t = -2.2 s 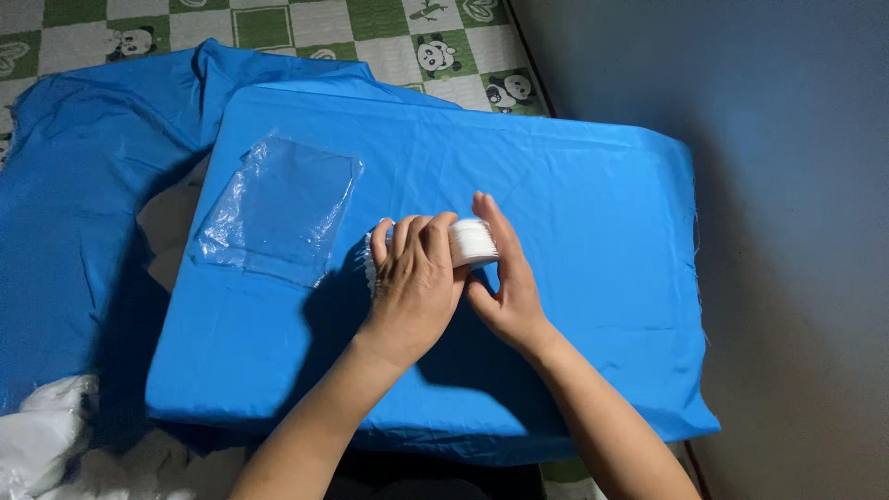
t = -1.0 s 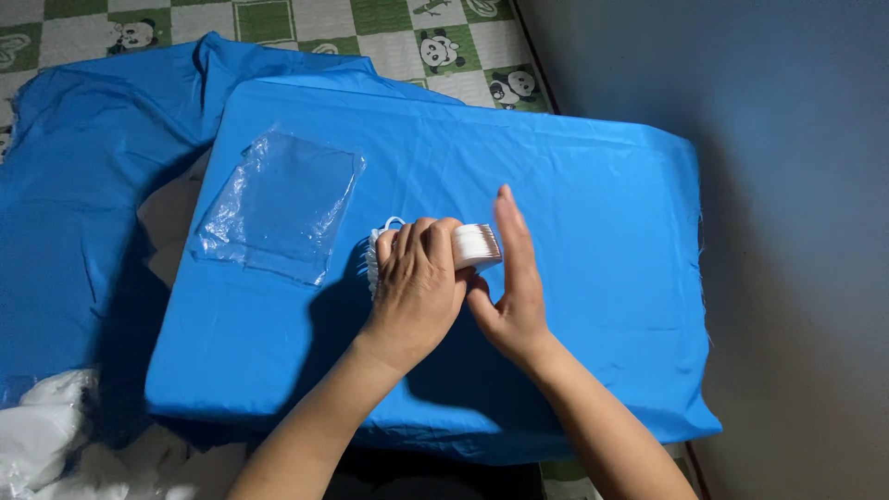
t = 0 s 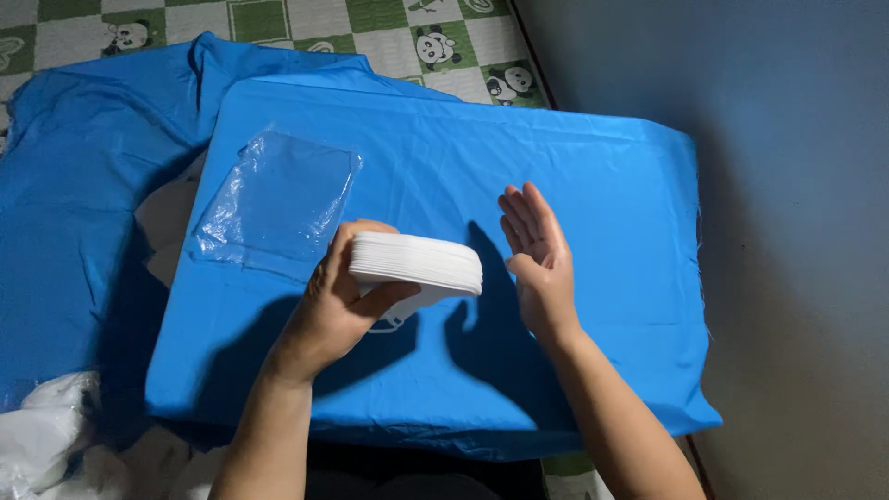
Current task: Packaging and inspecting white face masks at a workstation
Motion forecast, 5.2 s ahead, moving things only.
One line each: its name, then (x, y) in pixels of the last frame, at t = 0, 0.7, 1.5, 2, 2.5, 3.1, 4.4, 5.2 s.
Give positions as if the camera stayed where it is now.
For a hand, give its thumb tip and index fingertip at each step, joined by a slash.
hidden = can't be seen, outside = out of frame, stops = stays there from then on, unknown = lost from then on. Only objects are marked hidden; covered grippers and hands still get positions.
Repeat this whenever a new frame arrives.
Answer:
stack of white face masks: (414, 267) (435, 260) (424, 264) (445, 274) (444, 286) (436, 286) (421, 291) (416, 284)
clear plastic bag: (279, 203) (279, 203) (279, 203) (279, 203) (279, 203) (279, 203) (423, 193) (425, 196)
left hand: (422, 287)/(390, 243) (466, 281)/(437, 245) (432, 286)/(397, 238) (452, 294)/(426, 231) (399, 334)/(385, 289) (248, 236)/(258, 189) (401, 214)/(386, 218) (400, 227)/(380, 214)
right hand: (508, 270)/(527, 189) (506, 249)/(481, 212) (565, 227)/(512, 190) (462, 287)/(463, 226) (461, 272)/(465, 227) (453, 271)/(459, 230) (439, 275)/(421, 252) (436, 270)/(426, 248)

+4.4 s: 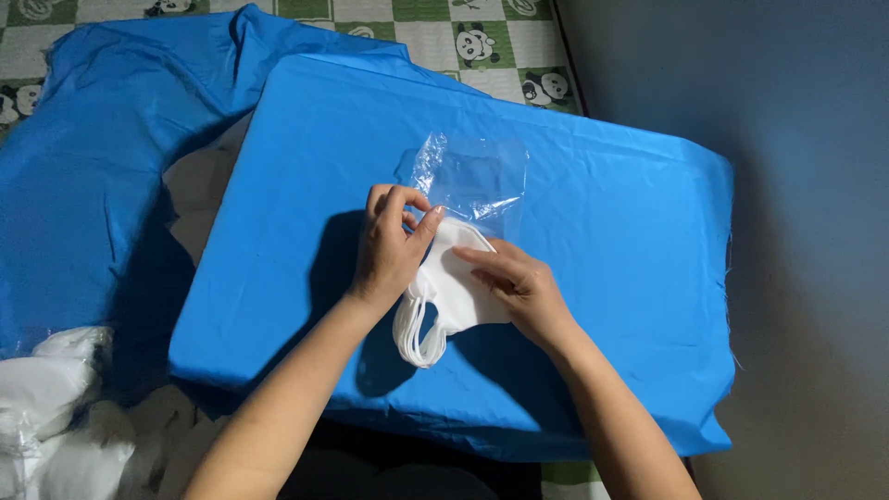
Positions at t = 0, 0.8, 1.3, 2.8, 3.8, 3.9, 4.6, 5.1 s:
stack of white face masks: (451, 285) (447, 276) (452, 278) (454, 218) (446, 167) (444, 166) (453, 204) (457, 200)
clear plastic bag: (469, 187) (471, 191) (469, 188) (455, 175) (443, 175) (442, 175) (454, 218) (454, 213)
left hand: (438, 206)/(423, 209) (435, 219)/(418, 204) (446, 251)/(422, 210) (408, 226)/(416, 200) (416, 245)/(413, 186) (421, 253)/(421, 189) (397, 163)/(404, 164) (451, 289)/(448, 257)
right hand: (471, 271)/(457, 246) (468, 266)/(461, 243) (475, 264)/(474, 232) (481, 226)/(430, 202) (448, 200)/(418, 153) (444, 195)/(419, 149) (481, 268)/(463, 207) (484, 265)/(470, 201)

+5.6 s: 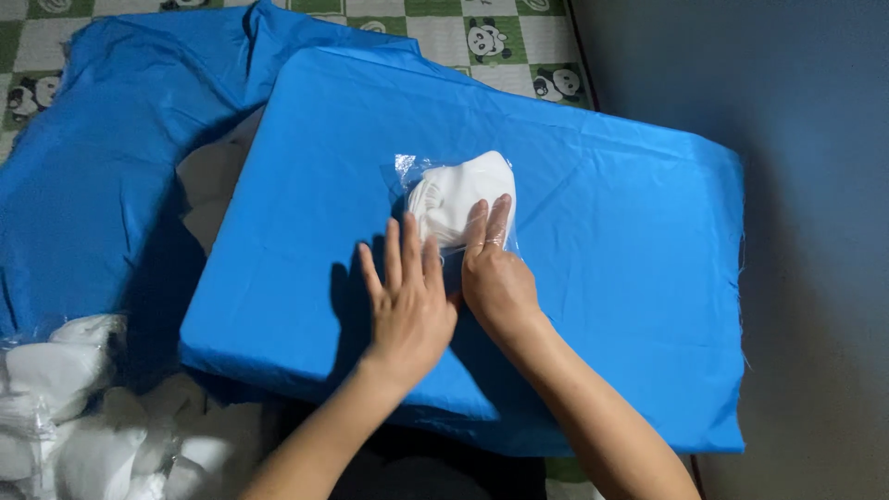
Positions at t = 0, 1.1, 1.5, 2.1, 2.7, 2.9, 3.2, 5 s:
stack of white face masks: (460, 199) (463, 199) (463, 199) (463, 199) (467, 203) (457, 220) (453, 225) (50, 366)
clear plastic bag: (458, 211) (458, 213) (458, 213) (462, 205) (464, 205) (450, 224) (450, 230) (50, 366)
left hand: (446, 290)/(433, 238) (444, 267)/(442, 207) (432, 241)/(421, 248) (439, 300)/(428, 253) (432, 239)/(398, 182) (447, 253)/(441, 237) (432, 263)/(429, 245) (126, 388)/(98, 364)
right hand: (478, 260)/(485, 205) (476, 277)/(467, 252) (490, 307)/(476, 265) (511, 262)/(501, 260) (500, 232)/(506, 234) (500, 242)/(505, 242) (496, 237)/(508, 205) (661, 292)/(618, 322)

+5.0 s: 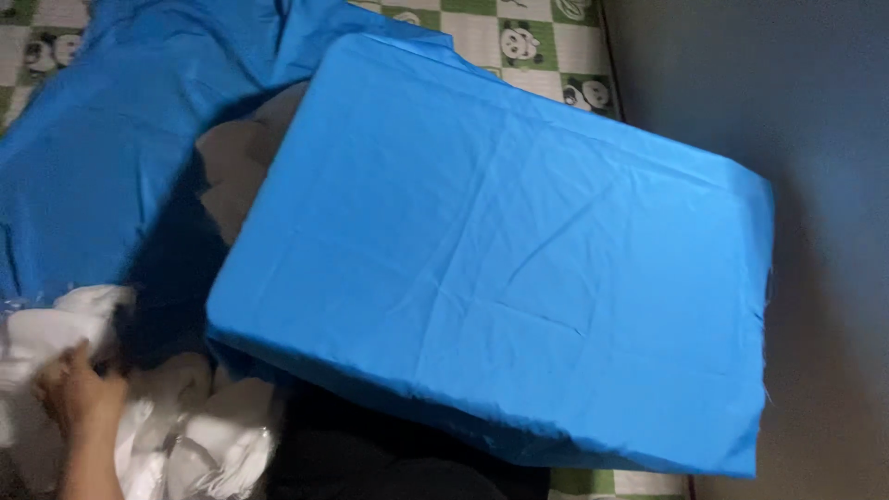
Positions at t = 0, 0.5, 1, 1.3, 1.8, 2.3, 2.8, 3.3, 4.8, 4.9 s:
stack of white face masks: (53, 340) (71, 348) stops
clear plastic bag: (53, 340) (71, 348) stops
stack of white face masks: hidden hidden hidden (383, 264) (518, 225) (504, 220) (491, 252) (660, 244) (703, 235) (703, 235)
clear plastic bag: hidden hidden hidden (383, 252) (513, 224) (501, 212) (627, 168) (356, 148) (364, 134) (364, 134)
left hand: (119, 363)/(91, 337) (168, 398)/(130, 396) unknown

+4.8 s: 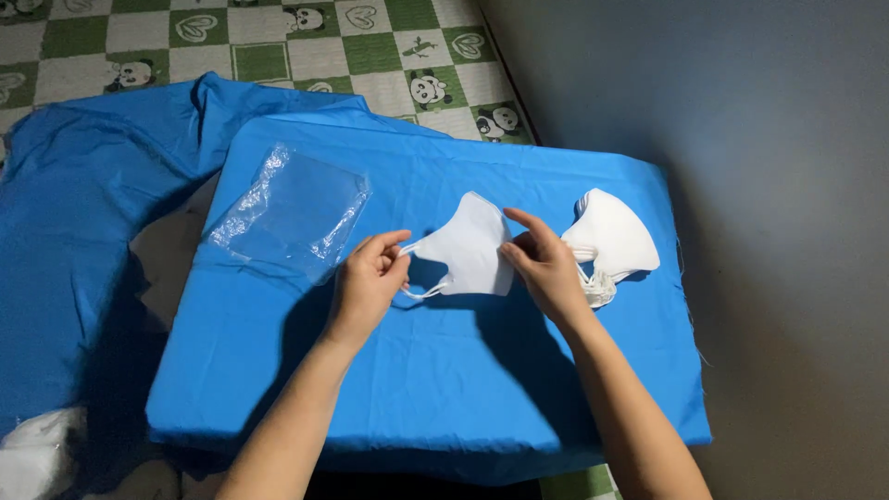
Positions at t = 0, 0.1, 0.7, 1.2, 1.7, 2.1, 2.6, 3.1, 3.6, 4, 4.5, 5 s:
single white face mask: hidden hidden hidden hidden hidden (608, 227) (613, 227) (514, 230) (464, 243) (464, 252) stops
left hand: (405, 260)/(408, 234) (399, 258)/(403, 237) (392, 266)/(399, 255) (400, 267)/(401, 255) (398, 266)/(400, 251) (403, 263)/(399, 247) (406, 262)/(400, 247) (419, 253)/(408, 233) (411, 255)/(412, 225) (404, 261)/(410, 242) (403, 268)/(410, 246) (403, 256)/(406, 237)
right hand: (505, 247)/(508, 213) (503, 250)/(504, 214) (496, 253)/(489, 244) (612, 226)/(623, 203) (617, 251)/(646, 232) (619, 251)/(644, 238) (622, 248)/(648, 202) (556, 256)/(539, 219) (498, 257)/(485, 238) (496, 262)/(488, 239) (496, 267)/(483, 249) (616, 229)/(630, 213)

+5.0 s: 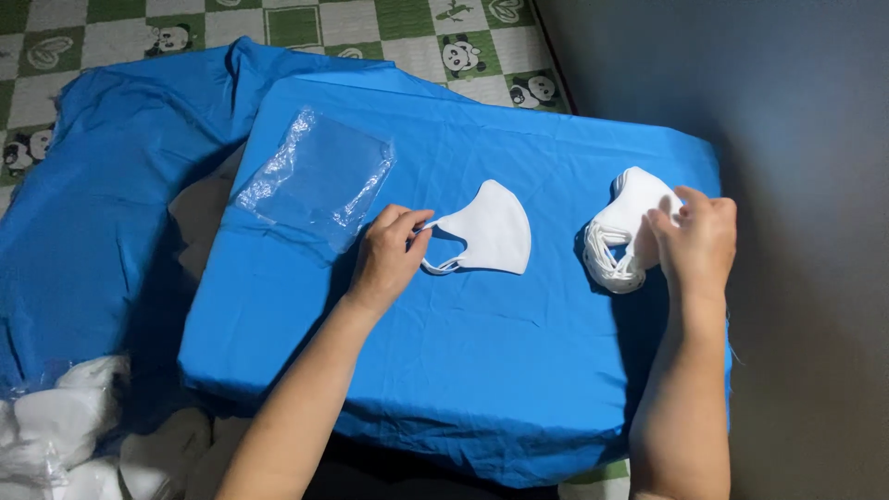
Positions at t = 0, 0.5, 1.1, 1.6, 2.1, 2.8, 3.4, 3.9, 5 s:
single white face mask: hidden (641, 211) (579, 223) (503, 223) (488, 230) stops
left hand: (427, 230)/(431, 210) (428, 233)/(431, 215) (462, 255)/(447, 193) (433, 232)/(433, 196) (426, 238)/(431, 211) (436, 228)/(424, 209) (430, 229)/(423, 212) stops
right hand: (655, 210)/(672, 193) (643, 225)/(675, 215) (587, 217)/(608, 219) (530, 229)/(536, 208) (519, 232)/(518, 207) (659, 219)/(687, 201) (659, 225)/(685, 215) (659, 224)/(685, 216) (659, 222)/(677, 221)

